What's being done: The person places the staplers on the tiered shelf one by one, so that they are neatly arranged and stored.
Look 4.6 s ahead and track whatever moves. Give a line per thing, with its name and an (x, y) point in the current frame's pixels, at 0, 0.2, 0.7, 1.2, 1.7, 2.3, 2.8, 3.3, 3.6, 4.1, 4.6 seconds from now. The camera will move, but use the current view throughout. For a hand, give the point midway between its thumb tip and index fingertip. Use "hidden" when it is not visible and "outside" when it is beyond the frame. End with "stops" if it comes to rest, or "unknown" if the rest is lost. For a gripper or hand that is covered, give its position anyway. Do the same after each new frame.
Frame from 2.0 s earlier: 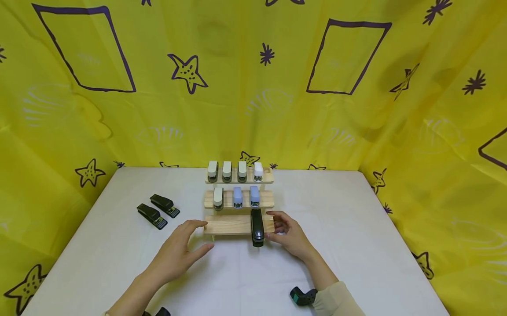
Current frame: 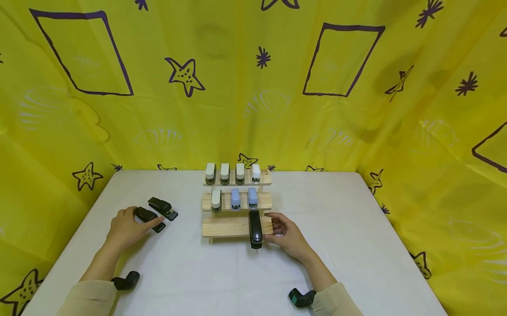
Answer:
black stapler: (149, 219) (149, 219) (156, 222) (169, 226) (191, 231) (213, 238) (222, 238) (225, 236) (226, 235) (228, 234) (234, 232)
left hand: (150, 215) (150, 215) (156, 217) (171, 220) (196, 225) (221, 234) (229, 233) (232, 229) (232, 229) (233, 229) (238, 228)

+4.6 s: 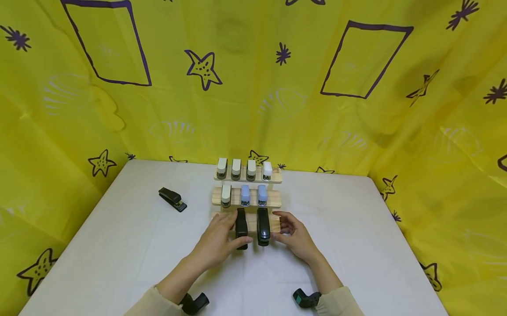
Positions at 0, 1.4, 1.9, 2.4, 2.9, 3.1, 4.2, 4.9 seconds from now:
left hand: (247, 224) (251, 220) (245, 225) (228, 228) (204, 215) (197, 209) (173, 196) (173, 197)

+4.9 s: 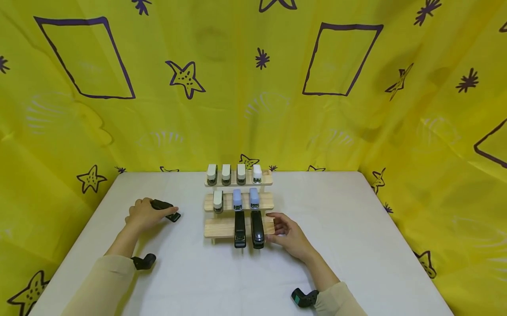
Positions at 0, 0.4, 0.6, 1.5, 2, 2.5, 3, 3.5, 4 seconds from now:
black stapler: (165, 209) (165, 210) (169, 214) (195, 226) (209, 234) (219, 236) (221, 235) (221, 234) hidden
left hand: (165, 206) (166, 207) (171, 209) (200, 221) (214, 229) (224, 231) stops

